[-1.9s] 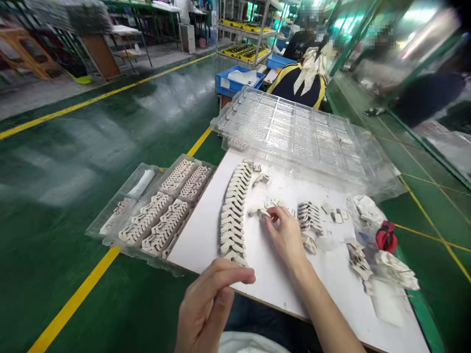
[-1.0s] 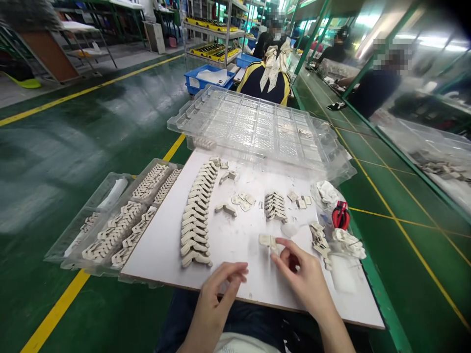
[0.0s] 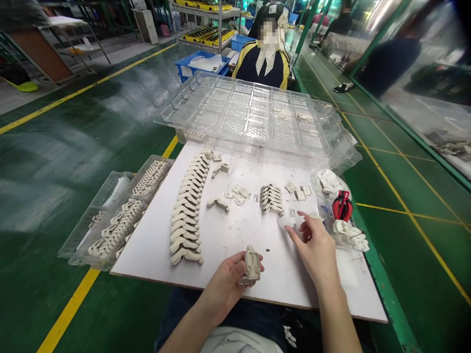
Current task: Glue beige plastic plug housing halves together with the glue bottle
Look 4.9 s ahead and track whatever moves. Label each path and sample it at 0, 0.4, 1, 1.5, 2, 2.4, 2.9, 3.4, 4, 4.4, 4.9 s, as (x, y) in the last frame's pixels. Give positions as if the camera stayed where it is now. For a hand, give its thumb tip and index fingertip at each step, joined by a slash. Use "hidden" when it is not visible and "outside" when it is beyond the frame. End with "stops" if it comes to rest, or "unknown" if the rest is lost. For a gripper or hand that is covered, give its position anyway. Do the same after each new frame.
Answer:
beige plug housing body: (251, 266) (249, 256) stops
white glue bottle with long nozzle: (287, 223) (310, 236) (301, 240) (293, 238) (291, 241) (290, 241) (291, 242) (291, 241) (289, 237) (296, 242) (290, 247)
left hand: (246, 258)/(261, 260) (245, 249)/(255, 244) (242, 248)/(255, 246) (243, 248)/(256, 248) (244, 248)/(257, 249) (244, 247)/(257, 248) (243, 247)/(257, 247) (243, 248)/(257, 247) (244, 248)/(257, 252) (243, 247)/(257, 248) (244, 248)/(260, 247)
right hand: (292, 226)/(298, 221) (309, 232)/(307, 233) (298, 225)/(299, 247) (288, 222)/(292, 248) (285, 223)/(288, 249) (281, 223)/(286, 251) (282, 224)/(287, 252) (284, 225)/(289, 253) (284, 221)/(286, 247) (291, 226)/(290, 248) (283, 232)/(289, 260)

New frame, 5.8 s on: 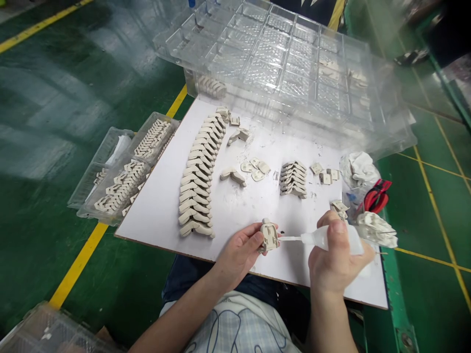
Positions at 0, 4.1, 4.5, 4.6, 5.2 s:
beige plug housing body: (269, 236) hidden (257, 243) stops
white glue bottle with long nozzle: (333, 238) (310, 207) stops
thin metal needle: (378, 253) hidden (435, 268) (357, 243) (311, 236)
right hand: (335, 221)/(329, 250) (419, 229)/(396, 232) outside/(454, 270) (427, 244)/(402, 250) (343, 224)/(332, 229)

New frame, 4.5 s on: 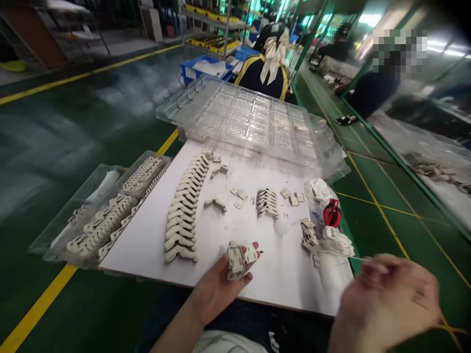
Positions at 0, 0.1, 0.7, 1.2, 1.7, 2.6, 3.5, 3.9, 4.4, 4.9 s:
beige plug housing body: (235, 260) (235, 259) (236, 259) (234, 259) (239, 261) (246, 270) (245, 258) (254, 266) (252, 270) (251, 269)
beige plug housing cover: (251, 255) (250, 254) (249, 254) (248, 253) (253, 255) (265, 262) (246, 255) (254, 262) (253, 266) (251, 267)
thin metal needle: (352, 258) (306, 247) (277, 247) (320, 249) (328, 259) stops
left hand: (228, 249)/(243, 248) (228, 249)/(243, 248) (228, 250)/(243, 249) (227, 250)/(243, 250) (229, 251)/(246, 252) (241, 269)/(257, 263) (249, 261)/(248, 260) (251, 270)/(253, 271) (250, 270)/(249, 282) (248, 271)/(251, 277)
right hand: (380, 250)/(371, 261) (345, 241)/(339, 251) (298, 234)/(295, 242) (339, 243)/(336, 253) (384, 251)/(389, 255) (271, 269)/(264, 264) (256, 274)/(251, 260) (257, 268)/(257, 268) (256, 270)/(257, 272) (254, 273)/(254, 270)

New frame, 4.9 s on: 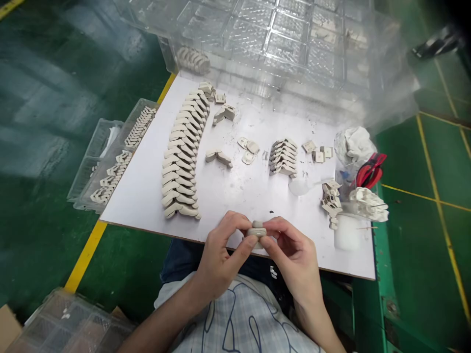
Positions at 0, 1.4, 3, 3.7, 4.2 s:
crumpled white wiping cloth: (369, 204) (369, 204) hidden (271, 221) (269, 217)

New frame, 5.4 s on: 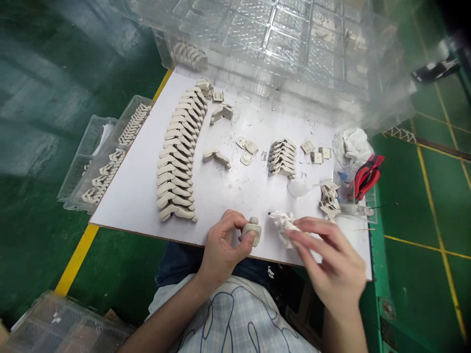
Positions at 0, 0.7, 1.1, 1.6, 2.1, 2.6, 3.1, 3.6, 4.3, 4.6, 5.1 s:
beige plug housing body: (251, 232) (253, 228) (251, 229) (255, 228) (259, 231) (247, 223) (260, 239) (250, 245) (239, 223) stops
beige plug housing cover: (252, 229) (254, 226) (252, 227) (255, 225) (258, 228) (246, 219) (260, 238) (250, 243) (238, 219) stops
white glue bottle with long nozzle: (297, 186) (297, 186) (297, 186) (297, 186) (297, 186) (297, 186) (297, 186) (297, 186) (337, 207) (329, 211) (325, 210)
crumpled white wiping cloth: (285, 227) (430, 221) (365, 202) stops
small slotted beige housing piece: hidden hidden hidden hidden (335, 204) (330, 202) (312, 228) (267, 229) (256, 217) (252, 218) (249, 218)
left hand: (253, 229)/(248, 236) (254, 226)/(248, 232) (256, 227)/(248, 230) (251, 225)/(255, 225) (256, 232)/(266, 221) (242, 218)/(254, 212) (259, 243)/(271, 232) (242, 249)/(263, 238) (231, 214)/(250, 214) (229, 214)/(252, 216) (229, 215)/(247, 217)
right hand: (294, 238)/(285, 232) (420, 220)/(464, 234) (385, 212)/(372, 211) (261, 237)/(257, 232) (281, 239)/(274, 232) (327, 199)/(331, 205) (326, 227)/(320, 227) (299, 202)/(301, 204) (364, 189)/(334, 207) (319, 192)/(328, 223) (312, 187)/(313, 220)

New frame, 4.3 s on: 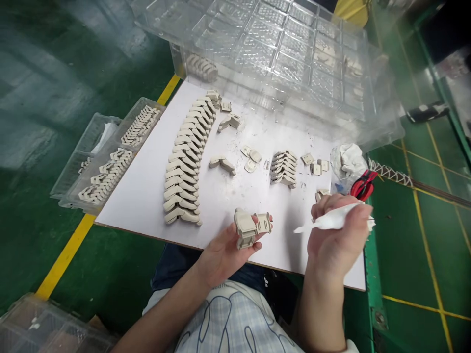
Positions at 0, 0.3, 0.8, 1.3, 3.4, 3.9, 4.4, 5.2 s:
beige plug housing cover: (244, 225) (243, 224) (244, 224) (245, 224) (243, 230) (248, 237) stops
white glue bottle with long nozzle: (337, 218) (329, 221) (325, 220) (320, 220) (295, 203) stops
right hand: (362, 203)/(334, 218) (322, 203)/(329, 232) (316, 198)/(315, 229) (308, 198)/(314, 230) (309, 212)/(329, 201) unknown

